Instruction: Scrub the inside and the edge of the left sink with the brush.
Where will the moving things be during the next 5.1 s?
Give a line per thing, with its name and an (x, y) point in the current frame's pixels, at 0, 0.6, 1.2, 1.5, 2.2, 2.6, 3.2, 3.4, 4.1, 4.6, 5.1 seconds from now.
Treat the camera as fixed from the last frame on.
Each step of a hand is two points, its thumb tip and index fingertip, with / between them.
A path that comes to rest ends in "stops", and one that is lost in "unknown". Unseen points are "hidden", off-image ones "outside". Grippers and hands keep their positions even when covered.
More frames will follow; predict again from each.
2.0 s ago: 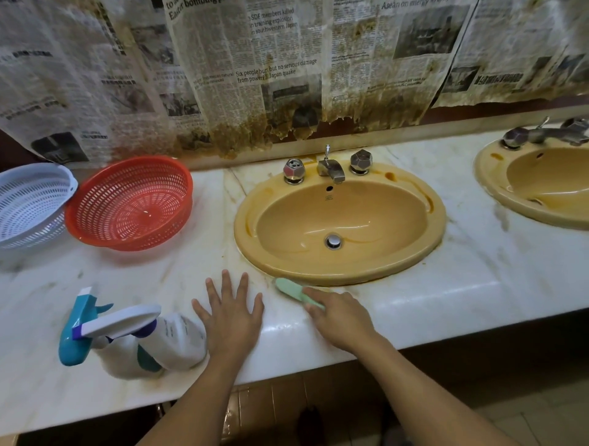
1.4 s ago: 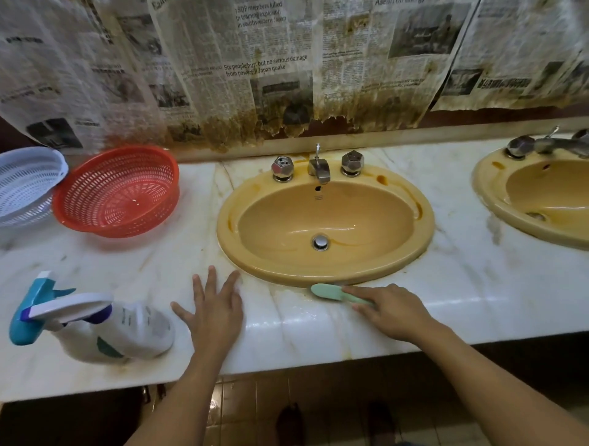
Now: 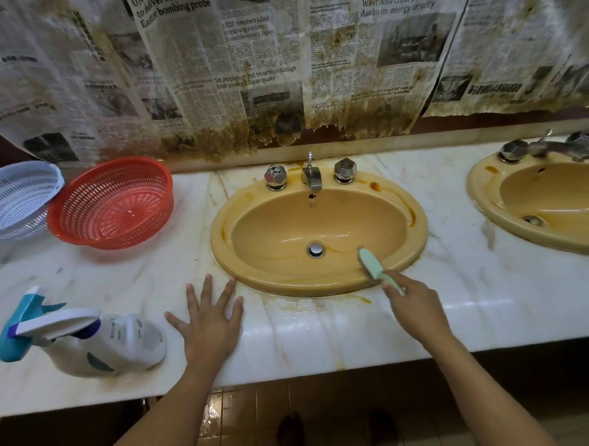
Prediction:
mint green scrub brush: (377, 270) (371, 300) (421, 277) (380, 289) (421, 263) (431, 255) (406, 268) (411, 261) (418, 284) (413, 281) (414, 277)
left hand: (238, 300)/(230, 279) (275, 312)/(266, 285) (303, 293)/(289, 271) (312, 295)/(298, 277) (312, 295)/(297, 276) (312, 295)/(296, 277) (311, 296)/(294, 276) (311, 295)/(293, 276) (311, 296)/(295, 277) (321, 295)/(307, 276) (321, 295)/(306, 278)
right hand: (386, 281)/(382, 269) (389, 308)/(376, 292) (443, 279)/(424, 267) (402, 289)/(382, 277) (436, 278)/(426, 261) (443, 268)/(436, 255) (419, 279)/(412, 263) (423, 272)/(417, 258) (427, 294)/(423, 283) (412, 297)/(407, 283) (419, 292)/(416, 278)

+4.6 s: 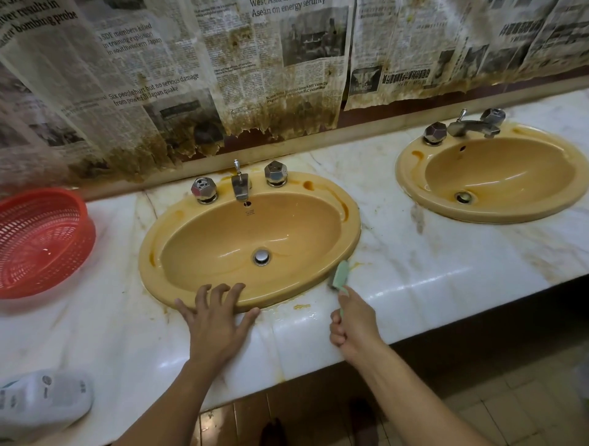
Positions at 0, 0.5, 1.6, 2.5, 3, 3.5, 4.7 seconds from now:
mint green scrub brush: (341, 280) (344, 275) (357, 258) (369, 252) (362, 197) (370, 224) (351, 202)
left hand: (255, 308)/(243, 290) (256, 309)/(242, 292) (255, 308)/(241, 291) (268, 305)/(243, 289) stops
right hand: (342, 296)/(337, 283) (349, 289)/(347, 275) (364, 271)/(354, 262) (383, 260)/(371, 252) (373, 206)/(367, 208) (380, 234)/(371, 229) (362, 207)/(355, 201)

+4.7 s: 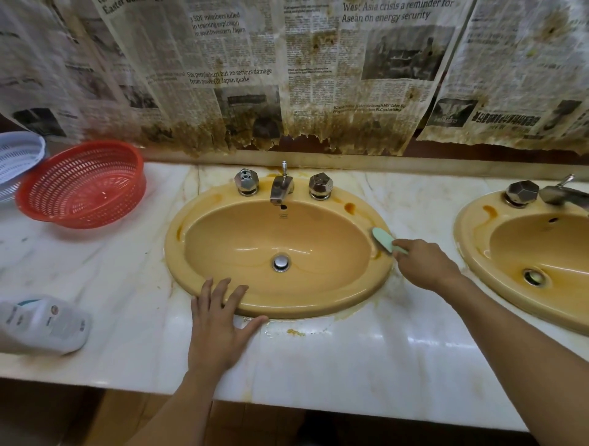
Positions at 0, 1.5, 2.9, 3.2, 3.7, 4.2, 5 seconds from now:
mint green scrub brush: (387, 242) (378, 287) (381, 239) (388, 238) (370, 211) (365, 206) (351, 209)
right hand: (398, 252)/(392, 242) (388, 304)/(382, 287) (387, 248)/(385, 243) (395, 249)/(393, 241) (378, 219)/(373, 215) (374, 213)/(369, 208) (362, 215)/(356, 210)

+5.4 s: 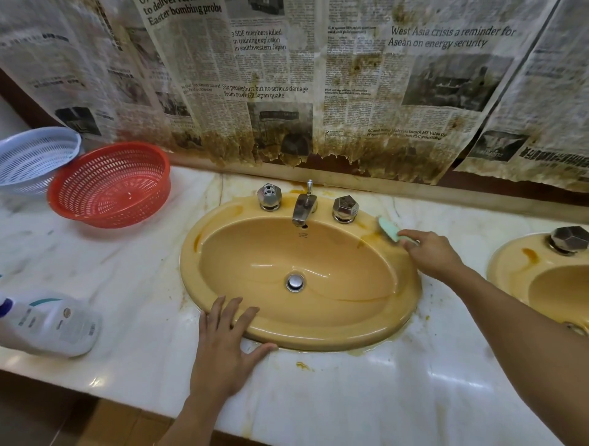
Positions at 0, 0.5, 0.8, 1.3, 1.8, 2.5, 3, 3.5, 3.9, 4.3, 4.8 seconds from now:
mint green scrub brush: (393, 232) (394, 233) (406, 246) (383, 233) (361, 233) (360, 232) (367, 225) (376, 223) (346, 195) (346, 196) (374, 213)
left hand: (273, 342)/(256, 313) (273, 343)/(258, 313) (244, 333)/(229, 300) (234, 330)/(218, 291) stops
right hand: (401, 240)/(395, 234) (402, 241)/(395, 235) (417, 256)/(408, 252) (392, 238)/(386, 233) (374, 235)/(366, 232) (372, 234)/(364, 232) (382, 228)/(375, 223) (388, 226)/(380, 224) (362, 199)/(357, 201) (363, 200)/(355, 197) (382, 218)/(376, 213)

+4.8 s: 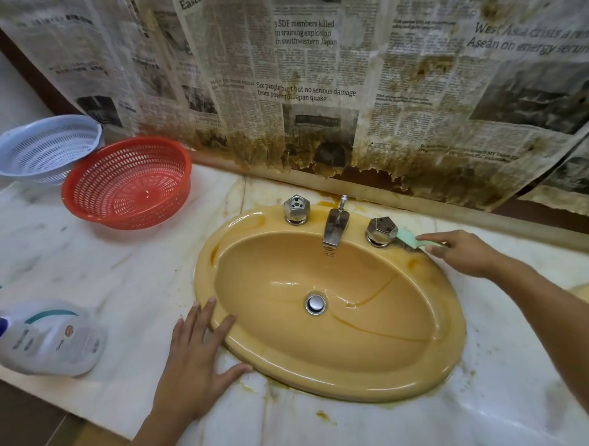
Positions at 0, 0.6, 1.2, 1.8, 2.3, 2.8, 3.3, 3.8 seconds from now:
mint green scrub brush: (414, 240) (384, 217) (391, 217) (378, 213) (372, 223) (401, 245) (396, 236) (375, 243)
right hand: (425, 247)/(416, 240) (400, 222)/(390, 217) (407, 220)/(399, 216) (398, 205)/(393, 210) (392, 209)/(386, 216) (403, 264)/(397, 256) (394, 250)/(396, 242) (386, 260)/(385, 248)

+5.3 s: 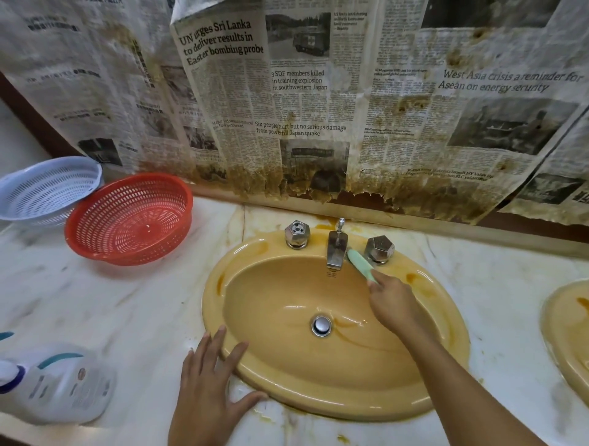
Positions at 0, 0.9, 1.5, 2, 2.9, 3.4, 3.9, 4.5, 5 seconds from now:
mint green scrub brush: (364, 268) (370, 237) (380, 234) (392, 234) (405, 248) (402, 259) (365, 320) (208, 391) (150, 369)
left hand: (267, 396)/(247, 344) (269, 397)/(247, 350) (268, 395)/(248, 348) (268, 395)/(248, 346) (264, 396)/(246, 348) (263, 392)/(244, 345) (258, 393)/(243, 346) outside/(139, 413) outside/(112, 414)
right hand: (373, 280)/(369, 270) (394, 232)/(383, 232) (405, 228)/(392, 229) (413, 231)/(400, 231) (422, 255)/(409, 254) (410, 280)/(401, 280) (366, 352)/(358, 340) (223, 445)/(222, 397) (175, 414)/(175, 377)

